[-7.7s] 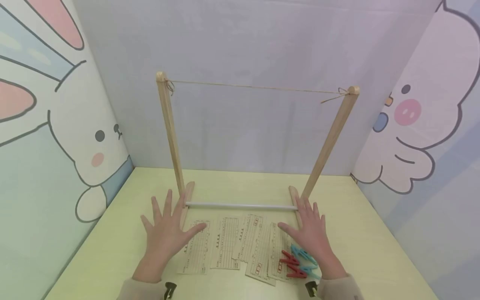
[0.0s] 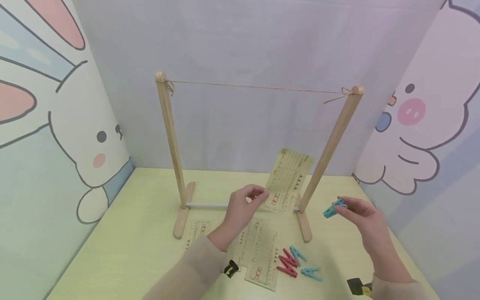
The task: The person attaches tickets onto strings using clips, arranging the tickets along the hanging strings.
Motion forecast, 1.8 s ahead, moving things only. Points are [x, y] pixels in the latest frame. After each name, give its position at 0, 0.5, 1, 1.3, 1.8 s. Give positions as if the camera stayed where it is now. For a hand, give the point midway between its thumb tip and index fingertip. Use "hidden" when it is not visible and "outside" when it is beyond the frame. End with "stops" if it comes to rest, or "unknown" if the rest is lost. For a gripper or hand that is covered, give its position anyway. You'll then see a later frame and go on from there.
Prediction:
yellow paper ticket: [287, 181] [297, 169] [304, 159] [309, 150] [313, 139]
teal plastic clothespin: [335, 208] [340, 190] [349, 175] [355, 163] [366, 133]
left hand: [269, 195] [276, 185] [282, 174] [288, 167] [294, 156]
right hand: [339, 204] [345, 188] [356, 172] [364, 158] [377, 128]

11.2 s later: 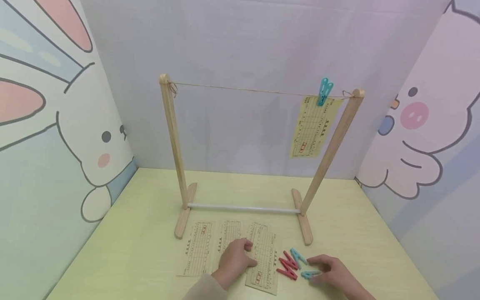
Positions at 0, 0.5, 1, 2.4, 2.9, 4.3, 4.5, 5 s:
yellow paper ticket: [257, 232] [257, 232] [257, 232] [257, 232] [257, 230] [249, 253] stops
light blue plastic clothespin: [310, 275] [310, 274] [312, 271] [313, 270] [313, 269] [313, 269] [313, 269] [314, 263]

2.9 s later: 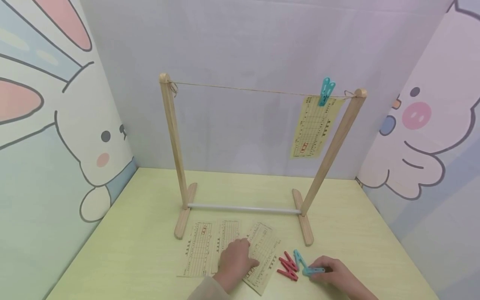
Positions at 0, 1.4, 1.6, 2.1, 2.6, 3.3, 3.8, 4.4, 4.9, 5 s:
yellow paper ticket: [263, 262] [263, 260] [264, 259] [261, 256] [263, 251] [266, 246] [268, 234] [267, 218] [269, 210] [269, 207]
yellow paper ticket: [258, 234] [250, 256] stops
light blue plastic clothespin: [313, 271] [313, 271] [313, 270] [315, 264] [317, 254] [321, 239] [325, 232] [328, 217] [337, 201] [340, 195]
left hand: [253, 261] [254, 260] [255, 259] [255, 255] [260, 251] [263, 245] [262, 235] [259, 217] [259, 206] [259, 203]
right hand: [313, 278] [313, 277] [312, 277] [314, 270] [316, 258] [322, 240] [329, 232] [332, 222] [343, 206] [346, 199]

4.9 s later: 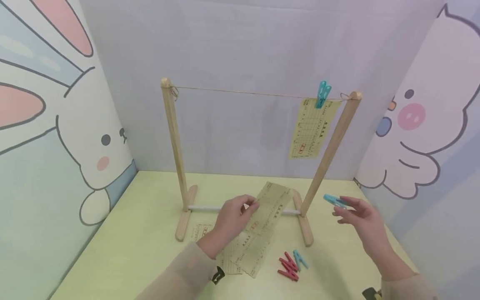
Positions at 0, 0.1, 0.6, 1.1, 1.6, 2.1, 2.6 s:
yellow paper ticket: [269, 210] [268, 207] [268, 197] [268, 186] [270, 173] [272, 159] [278, 141]
light blue plastic clothespin: [335, 201] [338, 195] [348, 171] [346, 158] [340, 135] [337, 105] [334, 88]
left hand: [259, 206] [259, 203] [258, 192] [260, 182] [260, 169] [262, 154] [267, 139]
right hand: [341, 206] [344, 199] [355, 172] [351, 156] [346, 131] [344, 102] [340, 86]

